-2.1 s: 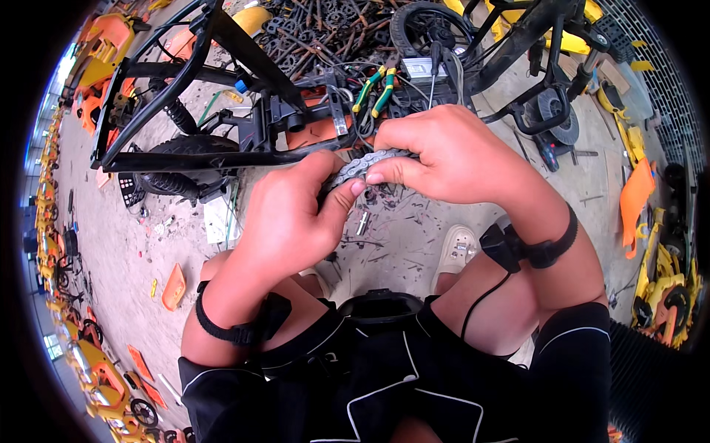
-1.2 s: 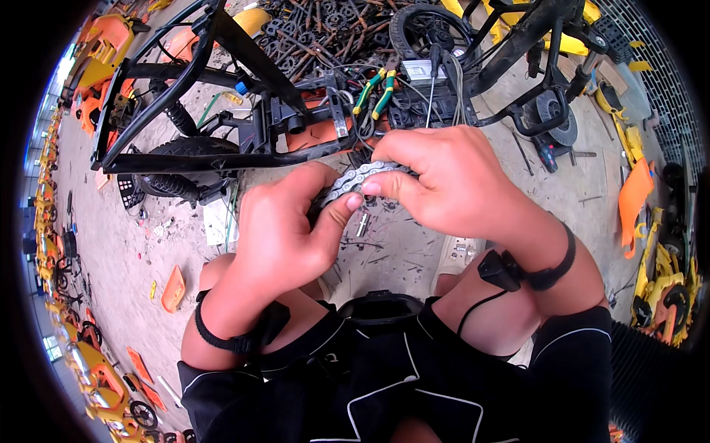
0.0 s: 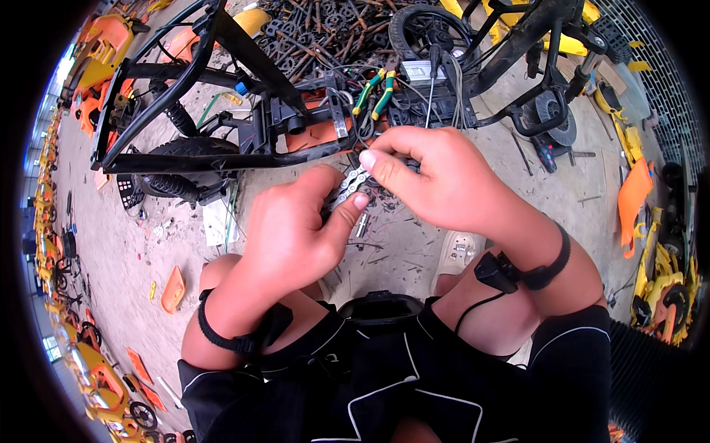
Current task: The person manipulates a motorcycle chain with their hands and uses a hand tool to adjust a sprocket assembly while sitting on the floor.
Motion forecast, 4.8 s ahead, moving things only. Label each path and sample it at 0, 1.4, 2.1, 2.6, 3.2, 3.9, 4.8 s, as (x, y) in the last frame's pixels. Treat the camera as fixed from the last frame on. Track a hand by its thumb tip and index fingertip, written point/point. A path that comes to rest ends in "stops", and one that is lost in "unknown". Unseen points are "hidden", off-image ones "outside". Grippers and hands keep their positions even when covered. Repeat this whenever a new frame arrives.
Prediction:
silver metal chain loop: (354, 182) (357, 183) (360, 182) (376, 162) (388, 176) (385, 176) (380, 172)
left hand: (359, 201)/(338, 198) (368, 206)/(340, 207) (371, 208)/(347, 196) (369, 201)/(353, 183) (394, 217)/(357, 213) (392, 215)/(353, 213) (386, 205)/(351, 200)
right hand: (369, 165)/(378, 164) (369, 159)/(377, 160) (371, 153)/(379, 155) (399, 125)/(402, 128) (395, 128)/(401, 131) (386, 128)/(387, 132) (387, 128)/(389, 139)

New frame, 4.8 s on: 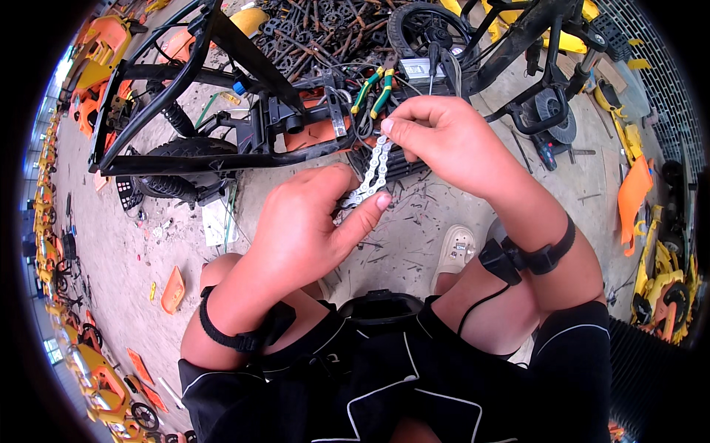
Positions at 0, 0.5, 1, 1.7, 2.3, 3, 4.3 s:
silver metal chain loop: (376, 171) (373, 171) (373, 173) (372, 177) (370, 181) (373, 165) (408, 149)
left hand: (383, 205)/(347, 199) (381, 201)/(343, 200) (383, 205)/(347, 202) (385, 205)/(341, 206) (387, 204)/(337, 213) (388, 200)/(338, 196) (399, 189)/(375, 165)
right hand: (384, 126)/(386, 137) (385, 133)/(382, 146) (377, 136)/(376, 140) (382, 132)/(377, 140) (379, 130)/(379, 136) (378, 112)/(381, 119) (427, 166)/(423, 141)

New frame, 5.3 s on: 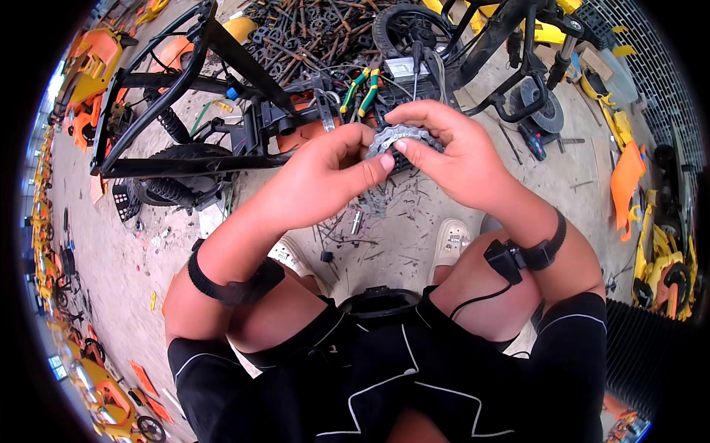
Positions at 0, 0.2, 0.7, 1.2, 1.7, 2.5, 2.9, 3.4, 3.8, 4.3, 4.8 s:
silver metal chain loop: (388, 138) (391, 136) (378, 130) (382, 128) (385, 138) (380, 139) (376, 140) (374, 144) (372, 143) (379, 138) (383, 140)
left hand: (388, 165)/(387, 160) (380, 150)/(381, 149) (355, 137)/(354, 129) (361, 144)/(364, 141) (380, 157)/(377, 136) (371, 158)/(370, 131) (371, 162)/(371, 129) (372, 170)/(364, 147) (374, 172)/(367, 148) (370, 167)/(367, 141) (379, 178)/(375, 154)
right hand: (401, 146)/(389, 118) (394, 148)/(384, 117) (391, 143)/(383, 113) (399, 138)/(392, 99) (403, 153)/(393, 115) (400, 151)/(393, 127) (402, 143)/(394, 122) (401, 146)/(391, 125) (396, 143)/(387, 131) (393, 143)/(385, 127) (396, 139)/(384, 124)

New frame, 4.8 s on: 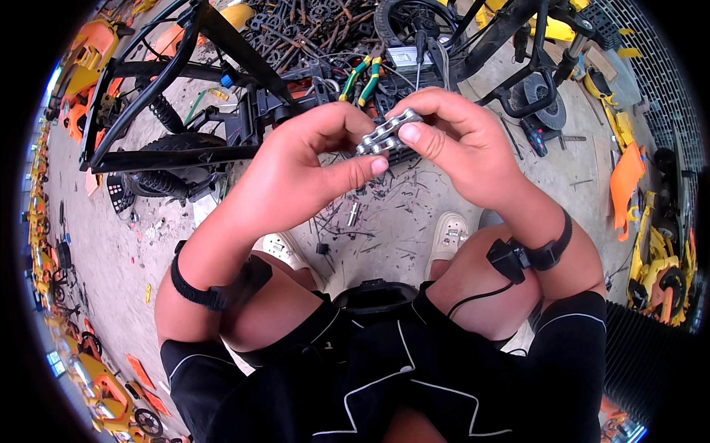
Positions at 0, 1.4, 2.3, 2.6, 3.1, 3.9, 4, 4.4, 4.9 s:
silver metal chain loop: (386, 133) (376, 128) (390, 138) (385, 137) (382, 144) (389, 153) stops
left hand: (380, 174)/(376, 147) (369, 134)/(377, 114) (389, 161)/(395, 143) (387, 153)/(391, 138) (373, 138)/(383, 131) (342, 115)/(360, 109) (339, 114)/(358, 108) (336, 111)/(353, 105) (364, 147)/(370, 124)
right hand: (400, 132)/(388, 115) (401, 101)/(372, 129) (405, 110)/(389, 110) (405, 106)/(392, 108) (405, 99)/(402, 104) (411, 99)/(401, 89) (412, 99)/(402, 88) (412, 98)/(403, 86) (411, 102)/(400, 92)

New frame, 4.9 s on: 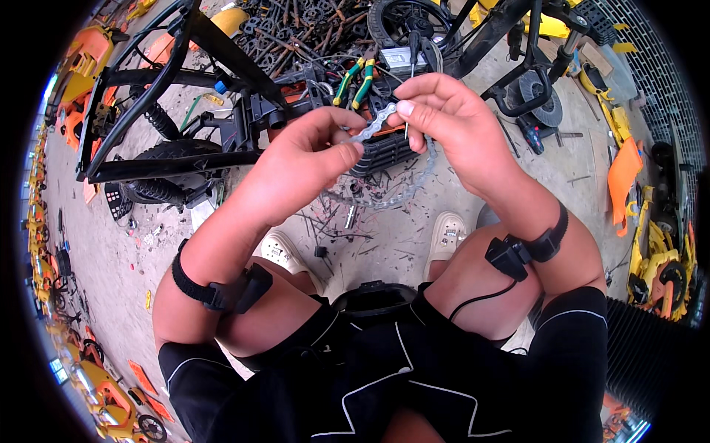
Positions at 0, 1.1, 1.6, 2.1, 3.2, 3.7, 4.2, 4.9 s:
silver metal chain loop: (379, 153) (374, 150) (357, 142) (370, 126) (372, 131) (371, 130) (368, 130) (371, 135)
left hand: (358, 151)/(363, 127) (339, 109)/(353, 123) (297, 88)/(316, 100) (314, 95)/(325, 107) (317, 89)/(339, 115) (306, 84)/(337, 100) (300, 81)/(331, 97) (318, 108)/(334, 94)
right hand: (405, 105)/(392, 95) (394, 111)/(384, 105) (387, 131)/(383, 135) (421, 101)/(408, 81) (424, 88)/(401, 73) (420, 88)/(399, 75) (416, 91)/(395, 78) (404, 101)/(386, 87)

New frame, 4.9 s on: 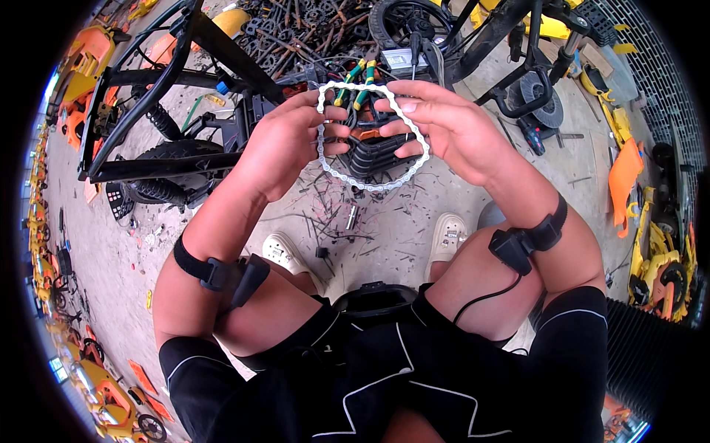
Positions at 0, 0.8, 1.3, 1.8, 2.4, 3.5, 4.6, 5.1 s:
silver metal chain loop: (372, 136) (372, 143) (372, 145) (373, 146) (376, 148) (386, 171) (396, 145) (388, 139)
left hand: (319, 109)/(335, 95) (343, 136)/(350, 109) (350, 146)/(363, 118) (357, 158)/(368, 127) (364, 175)/(376, 148) (372, 201)/(384, 185) (361, 182)/(361, 170) (351, 124)/(348, 142)
right hand: (405, 102)/(387, 88) (400, 112)/(379, 99) (397, 115)/(374, 104) (392, 125)/(371, 110) (389, 131)/(368, 120) (388, 136)/(362, 121) (423, 89)/(404, 75) (414, 93)/(400, 82)

